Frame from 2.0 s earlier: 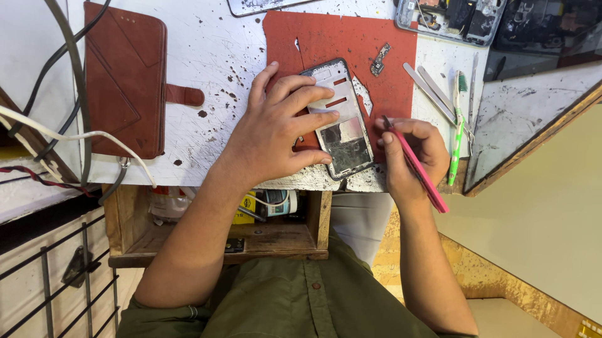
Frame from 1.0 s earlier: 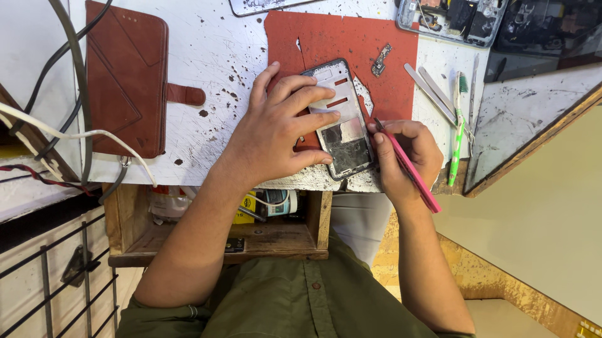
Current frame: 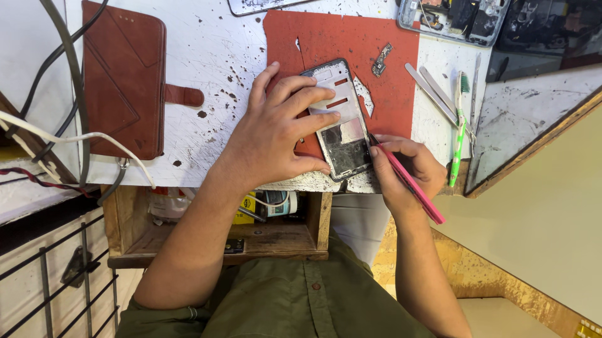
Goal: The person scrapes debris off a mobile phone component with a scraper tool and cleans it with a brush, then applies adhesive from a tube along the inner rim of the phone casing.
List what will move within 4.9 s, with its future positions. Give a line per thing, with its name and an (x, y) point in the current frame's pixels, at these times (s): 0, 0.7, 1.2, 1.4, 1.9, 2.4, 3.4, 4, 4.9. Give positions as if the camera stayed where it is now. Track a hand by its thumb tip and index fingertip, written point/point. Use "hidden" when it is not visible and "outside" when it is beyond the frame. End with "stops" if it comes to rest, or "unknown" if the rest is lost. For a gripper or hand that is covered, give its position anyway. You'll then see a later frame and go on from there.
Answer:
right hand: (376, 149)/(387, 147) (375, 147)/(387, 156) (377, 147)/(388, 152) (377, 146)/(389, 156) (376, 146)/(389, 157) (379, 147)/(392, 154) (377, 148)/(390, 159) (376, 147)/(389, 158) (382, 147)/(394, 155)

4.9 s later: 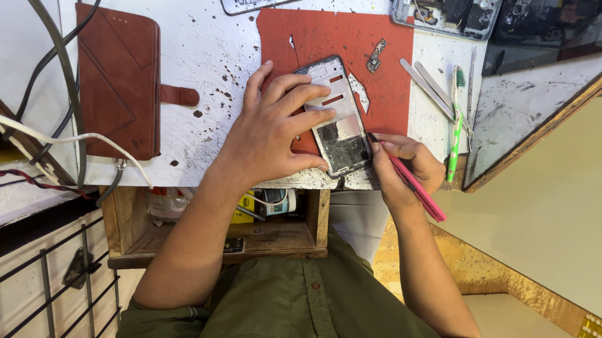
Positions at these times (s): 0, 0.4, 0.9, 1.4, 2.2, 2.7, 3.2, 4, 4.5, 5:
pink-handled scraper knife: (405, 177) (404, 177) (410, 172) (407, 175) (415, 176) (403, 182) (419, 181) (404, 173) (397, 179) (404, 175)
left hand: (323, 173)/(331, 117) (324, 175)/(330, 118) (324, 175)/(331, 120) (324, 175)/(331, 119) (325, 176)/(331, 119) (352, 149)/(351, 131) (337, 113)/(325, 116) (339, 128)/(335, 110) stops
right hand: (377, 143)/(389, 152) (376, 143)/(388, 150) (378, 142)/(386, 149) (376, 143)/(387, 150) (384, 144)/(394, 149) (366, 156)/(382, 158) (390, 150)/(404, 151) (373, 143)/(383, 147) stops

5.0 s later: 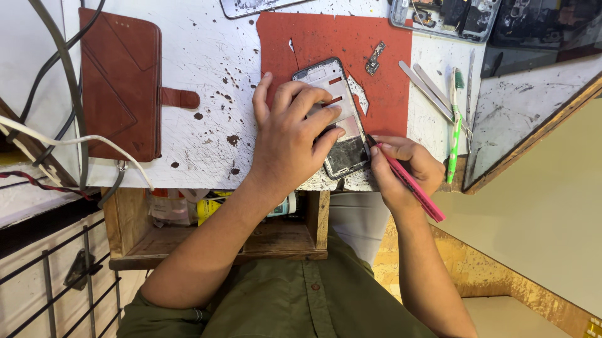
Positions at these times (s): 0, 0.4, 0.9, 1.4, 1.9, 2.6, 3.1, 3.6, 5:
pink-handled scraper knife: (405, 178) (395, 183) (402, 180) (413, 177) (409, 144) (398, 130) (394, 136) (393, 134) (398, 142)
phone frame with silver plate: (331, 118) (331, 117) (331, 117) (333, 119) (337, 133) stops
left hand: (342, 132)/(337, 115) (342, 132)/(337, 116) (341, 130)/(337, 114) (329, 108)/(317, 106) (336, 130)/(318, 74) (340, 130)/(333, 92) stops
right hand: (377, 147)/(388, 153) (374, 148)/(384, 157) (375, 148)/(387, 156) (383, 147)/(394, 150) (378, 116)/(388, 117) (363, 104)/(372, 102) (364, 106)/(373, 109) (364, 106)/(372, 108) (369, 110)/(380, 118)

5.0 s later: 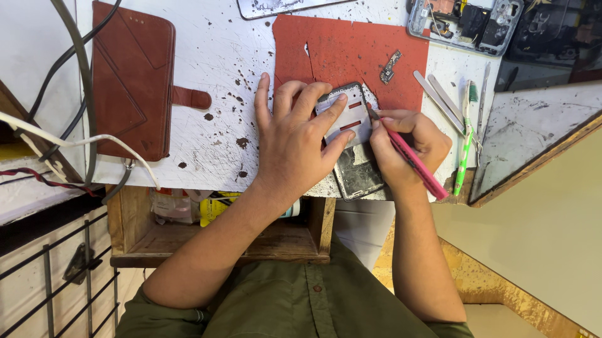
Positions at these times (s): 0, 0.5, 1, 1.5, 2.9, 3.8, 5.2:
pink-handled scraper knife: (407, 154) (410, 138) (402, 137) (399, 141) (404, 144) (412, 138) (404, 145)
right hand: (379, 120)/(390, 128) (375, 113)/(384, 109) (371, 110)/(379, 108) (371, 111)/(380, 112) (374, 111)/(384, 116) (376, 110)/(387, 111) (375, 113)/(383, 119)

